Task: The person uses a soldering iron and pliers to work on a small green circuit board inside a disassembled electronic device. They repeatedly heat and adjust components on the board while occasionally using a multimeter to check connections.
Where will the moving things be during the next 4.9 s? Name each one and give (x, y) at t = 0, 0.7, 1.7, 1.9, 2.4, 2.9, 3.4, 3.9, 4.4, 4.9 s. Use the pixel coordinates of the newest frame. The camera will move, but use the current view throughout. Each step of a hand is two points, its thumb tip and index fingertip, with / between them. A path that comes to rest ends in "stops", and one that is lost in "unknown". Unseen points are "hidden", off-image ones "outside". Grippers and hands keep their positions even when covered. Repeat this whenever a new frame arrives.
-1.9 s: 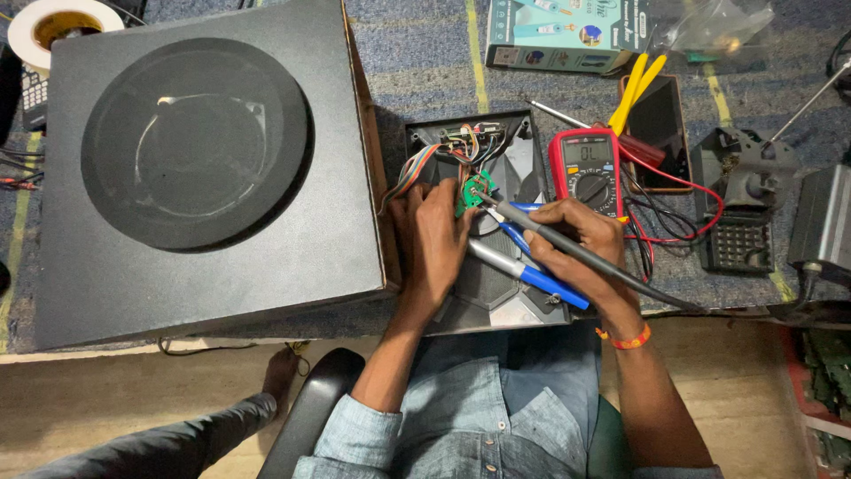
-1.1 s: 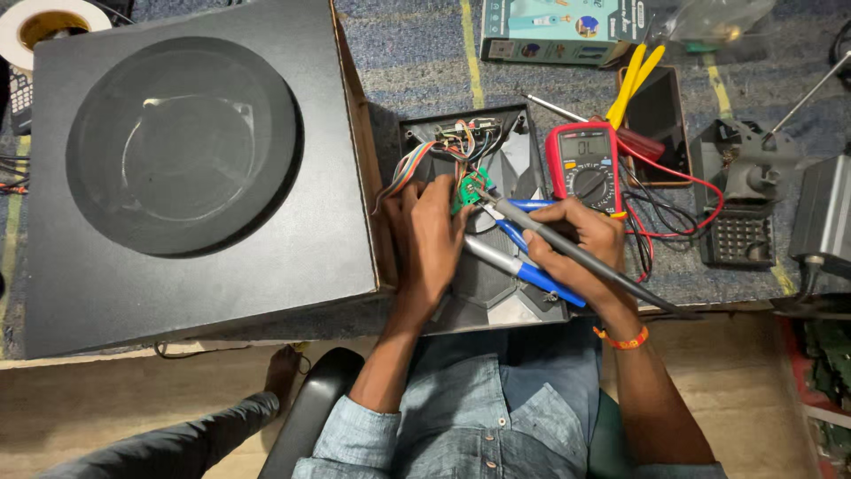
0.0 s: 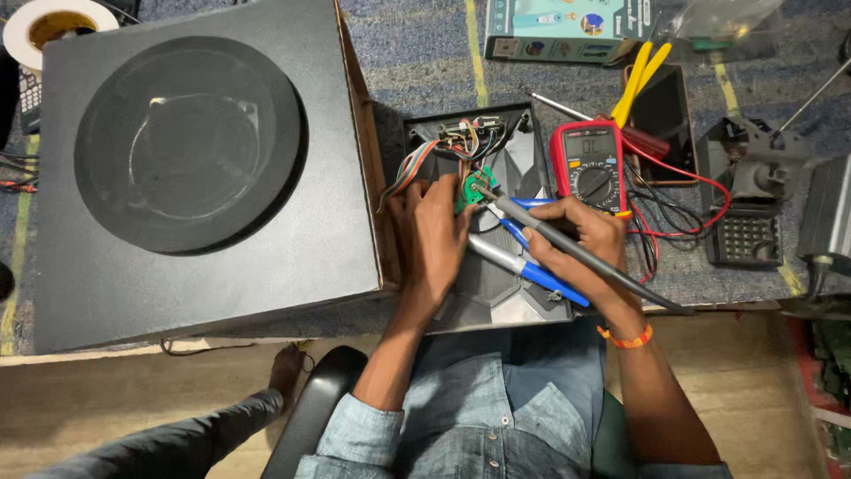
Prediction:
grey soldering iron: (569, 246) (569, 248) (575, 246) (575, 245) (576, 247) (575, 244) (573, 246) (589, 244) (638, 275) (615, 295)
small green circuit board: (476, 188) (474, 189) (477, 187) (478, 188) (478, 187) (477, 184) (478, 186) (478, 186) (485, 232) (483, 215)
left hand: (473, 206)/(459, 182) (471, 204)/(459, 183) (473, 207)/(461, 185) (473, 207)/(459, 187) (474, 208)/(462, 187) (474, 199)/(461, 179) (473, 207)/(461, 182) (474, 206)/(462, 182) (488, 253)/(464, 213) (533, 277)/(520, 244)
right hand: (531, 231)/(539, 215) (529, 230)/(535, 214) (534, 227)/(541, 213) (533, 227)/(540, 212) (534, 229)/(539, 211) (532, 228)/(538, 211) (534, 230)/(536, 209) (556, 225)/(566, 208) (623, 257)/(628, 238) (582, 261)/(593, 228)

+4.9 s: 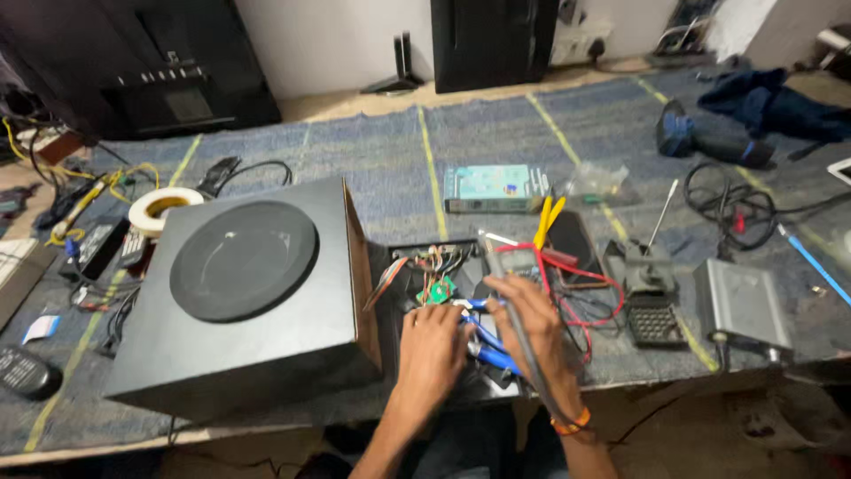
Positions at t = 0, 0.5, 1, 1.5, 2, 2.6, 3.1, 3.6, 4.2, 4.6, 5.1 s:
grey soldering iron: (516, 326) (558, 334) (555, 331) (509, 335) (504, 333) (507, 337) (506, 334) (505, 331) (508, 333) (509, 334) (550, 346)
blue and silver desoldering pump: (489, 355) (483, 356) (417, 281) (394, 264) (404, 265) (403, 264) (405, 261) (404, 257) (404, 252) (401, 251) (439, 267)
left hand: (472, 330)/(461, 307) (469, 363)/(472, 344) (407, 289)/(425, 271) (395, 265)/(392, 249) (410, 265)/(400, 247) (410, 266)/(401, 250) (413, 266)/(404, 248) (416, 265)/(407, 248) (416, 262)/(410, 246) (411, 262)/(408, 249) (464, 320)/(461, 290)
right hand: (491, 305)/(492, 280) (534, 311)/(536, 293) (532, 308)/(529, 296) (485, 325)/(493, 312) (478, 321)/(483, 309) (476, 322)/(481, 311) (475, 319)/(480, 310) (474, 315)/(479, 304) (475, 319)/(477, 305) (476, 321)/(478, 308) (522, 327)/(533, 318)

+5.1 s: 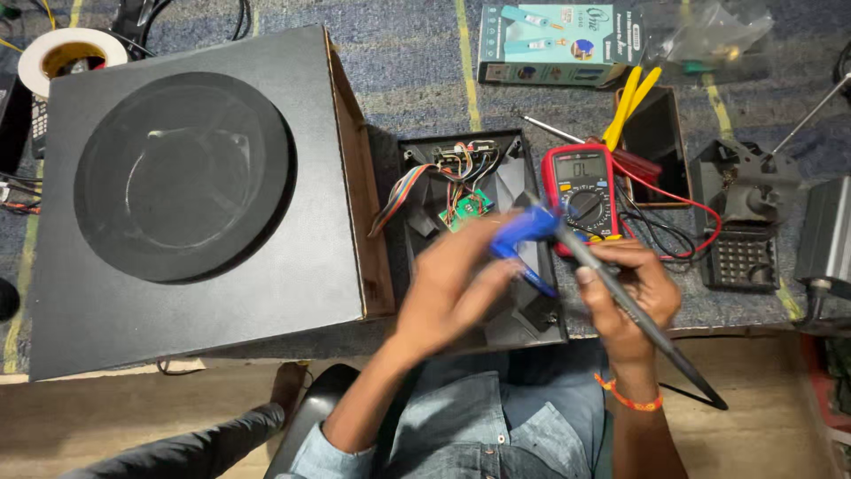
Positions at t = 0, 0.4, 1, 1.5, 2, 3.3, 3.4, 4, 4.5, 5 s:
grey soldering iron: (622, 298) (643, 291) (599, 286) (564, 280) (557, 277) (547, 301) (549, 298) (603, 299) (653, 278) (545, 298)
blue and silver desoldering pump: (512, 234) (531, 297) (503, 275) (503, 275) (503, 275) (503, 275) (503, 275) (503, 275) (549, 277) (398, 164)
left hand: (512, 270)/(512, 225) (508, 294)/(515, 268) (468, 228)/(447, 214) (462, 229)/(447, 216) (463, 229)/(448, 216) (461, 230)/(450, 213) (461, 228)/(450, 210) (479, 232)/(446, 195) (530, 304)/(534, 273) (396, 179)/(381, 151)
right hand: (585, 267)/(600, 253) (614, 264)/(627, 251) (560, 266)/(573, 248) (526, 263)/(531, 245) (521, 258)/(524, 239) (507, 266)/(516, 250) (509, 265)/(519, 247) (570, 265)/(585, 253) (631, 254)/(638, 237) (511, 275)/(518, 257)

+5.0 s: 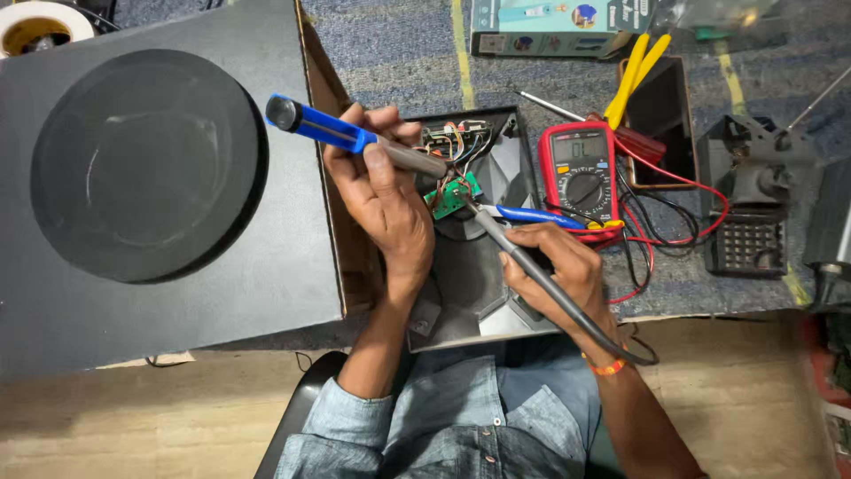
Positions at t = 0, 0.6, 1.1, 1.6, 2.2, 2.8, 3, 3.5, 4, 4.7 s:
grey soldering iron: (543, 279) (535, 275) (538, 280) (533, 280) (522, 290) (523, 291) (523, 292) (524, 294) (517, 299) (512, 300)
blue and silver desoldering pump: (364, 141) (353, 142) (358, 144) (358, 141) (391, 126) (392, 153) (393, 152) (412, 109) (430, 117) (432, 118)
left hand: (373, 152)/(356, 118) (362, 158)/(351, 128) (362, 160)/(349, 125) (367, 158)/(357, 128) (408, 153)/(398, 120) (333, 204)/(415, 181) (349, 157)/(415, 187) (419, 144)/(388, 102) (435, 156)/(389, 112) (434, 152)/(398, 112)
right hand: (507, 254)/(514, 235) (506, 253)/(511, 234) (502, 254)/(507, 233) (497, 254)/(509, 237) (491, 264)/(496, 245) (493, 264)/(500, 246) (494, 265)/(501, 247) (492, 265)/(498, 246) (488, 266)/(491, 245) (486, 267)/(491, 242)

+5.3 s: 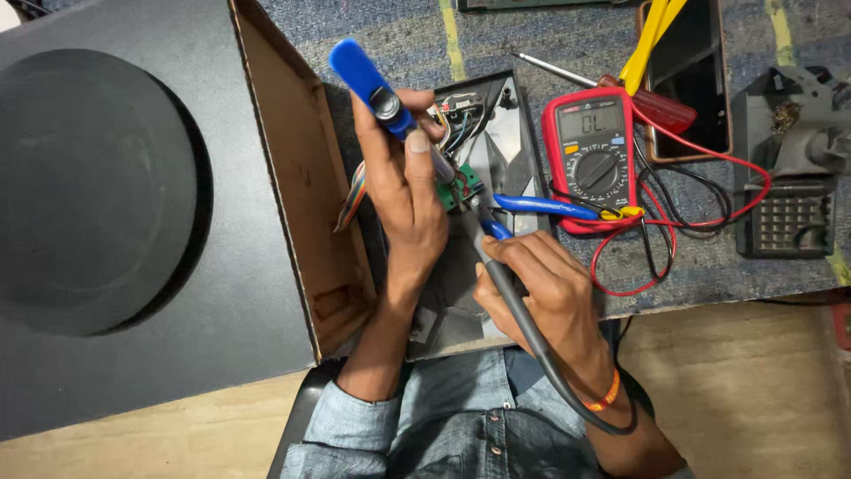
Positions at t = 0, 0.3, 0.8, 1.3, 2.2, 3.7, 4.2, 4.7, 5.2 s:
grey soldering iron: (517, 309) (518, 310) (523, 309) (522, 304) (513, 290) (523, 296) (535, 292) stops
blue and silver desoldering pump: (399, 120) (421, 107) (342, 166) (353, 149) (403, 118) (388, 117) stops
left hand: (417, 134)/(368, 84) (440, 126)/(392, 69) (274, 227)/(358, 143) (337, 133)/(365, 120) (430, 124)/(362, 66) (416, 122)/(354, 71) (416, 125)/(357, 74) (416, 130)/(359, 80) (416, 130)/(363, 79)
right hand: (486, 269)/(490, 244) (486, 267)/(490, 242) (492, 265)/(497, 245) (492, 265)/(499, 244) (490, 262)/(493, 242) (493, 259)/(500, 237) (497, 251)/(511, 231) (497, 249)/(510, 229) (494, 256)/(507, 234)

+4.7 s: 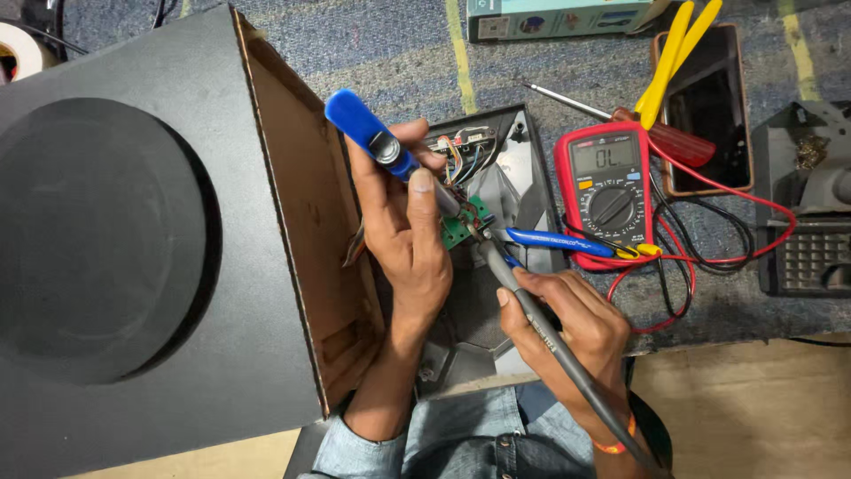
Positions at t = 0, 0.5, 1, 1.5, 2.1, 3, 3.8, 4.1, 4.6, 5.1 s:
grey soldering iron: (548, 338) (546, 341) (547, 344) (561, 333) (555, 328) (695, 363) (579, 344) (552, 336) (540, 333) (537, 331)
blue and silver desoldering pump: (399, 160) (400, 159) (404, 158) (358, 216) (374, 243) (497, 251) stops
left hand: (423, 178)/(365, 129) (423, 178)/(369, 127) (428, 174)/(375, 127) (288, 263)/(362, 203) (348, 251)/(323, 185) (469, 255)/(425, 210) (455, 246)/(433, 213) stops
right hand: (506, 294)/(521, 273) (503, 300)/(517, 278) (508, 301)/(520, 280) (527, 296)/(547, 277) (521, 300)/(539, 278) (685, 353)/(707, 334) (554, 325)/(574, 297) (525, 316)/(540, 291) (506, 305)/(520, 283) (504, 307)/(515, 279)

